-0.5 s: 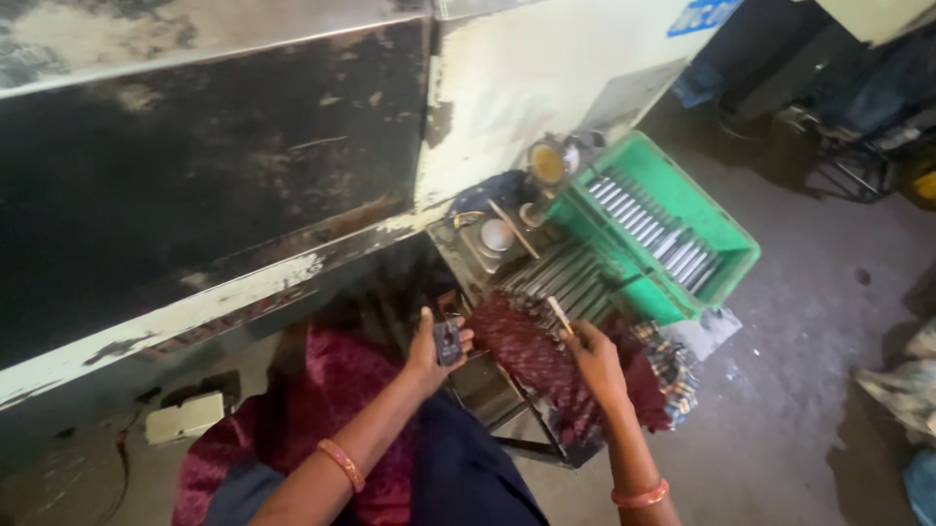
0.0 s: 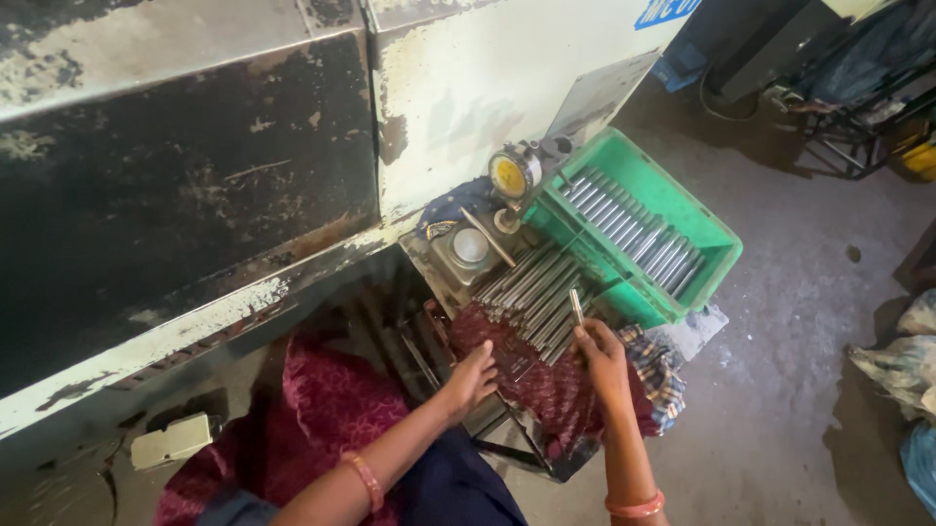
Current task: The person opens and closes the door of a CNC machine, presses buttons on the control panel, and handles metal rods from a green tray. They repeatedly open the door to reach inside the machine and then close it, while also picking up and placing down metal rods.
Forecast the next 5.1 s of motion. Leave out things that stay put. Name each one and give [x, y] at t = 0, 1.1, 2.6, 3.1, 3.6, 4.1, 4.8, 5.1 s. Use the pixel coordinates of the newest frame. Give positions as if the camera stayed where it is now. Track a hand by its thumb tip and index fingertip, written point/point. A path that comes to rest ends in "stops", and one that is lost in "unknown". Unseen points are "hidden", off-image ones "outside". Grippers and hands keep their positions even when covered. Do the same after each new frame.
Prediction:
shiny steel rod: [579, 316] [495, 226] [496, 218] [496, 219] [494, 219] [495, 220] [505, 238] [504, 335]
left hand: [486, 340]/[488, 343] outside outside outside outside outside outside outside
right hand: [578, 331]/[575, 326] [480, 242]/[489, 219] [478, 241]/[485, 223] [479, 242]/[483, 226] [477, 241]/[484, 227] [476, 241]/[484, 227] [487, 260]/[494, 247] [505, 350]/[510, 339]

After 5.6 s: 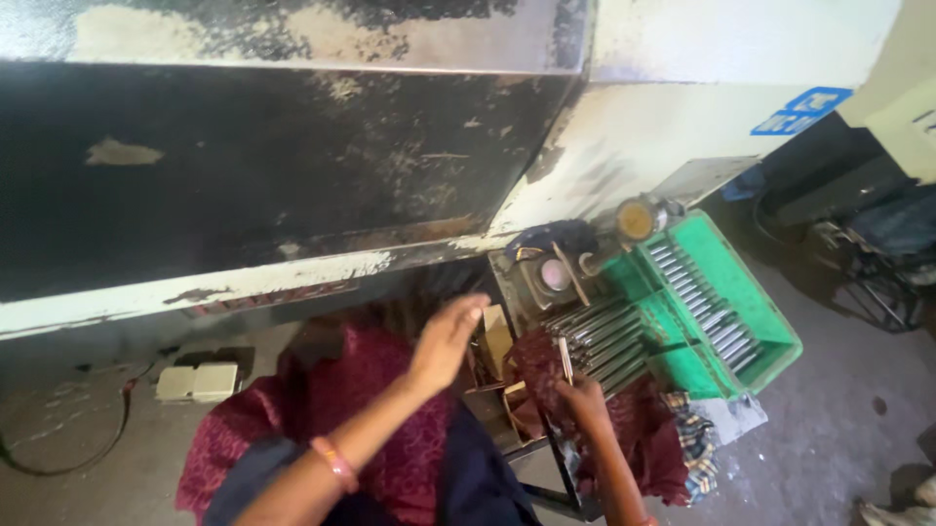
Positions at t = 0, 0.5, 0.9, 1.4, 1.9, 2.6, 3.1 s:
shiny steel rod: [566, 364] [470, 327] [474, 334] [478, 342] [721, 350] [737, 352] [724, 364]
small dark metal gauge: hidden [449, 333] [451, 332] [459, 334] [515, 364] [569, 393] [569, 393]
left hand: [476, 312]/[482, 299] [424, 291]/[480, 306] [431, 293]/[478, 312] [445, 294]/[484, 317] [498, 338]/[490, 363] [535, 381]/[545, 362] [442, 293]/[444, 271]
right hand: [552, 381]/[549, 381] [480, 342]/[469, 324] [483, 349]/[466, 339] [488, 355]/[470, 354] [722, 365]/[696, 370] [742, 340]/[746, 344] [735, 334]/[732, 339]

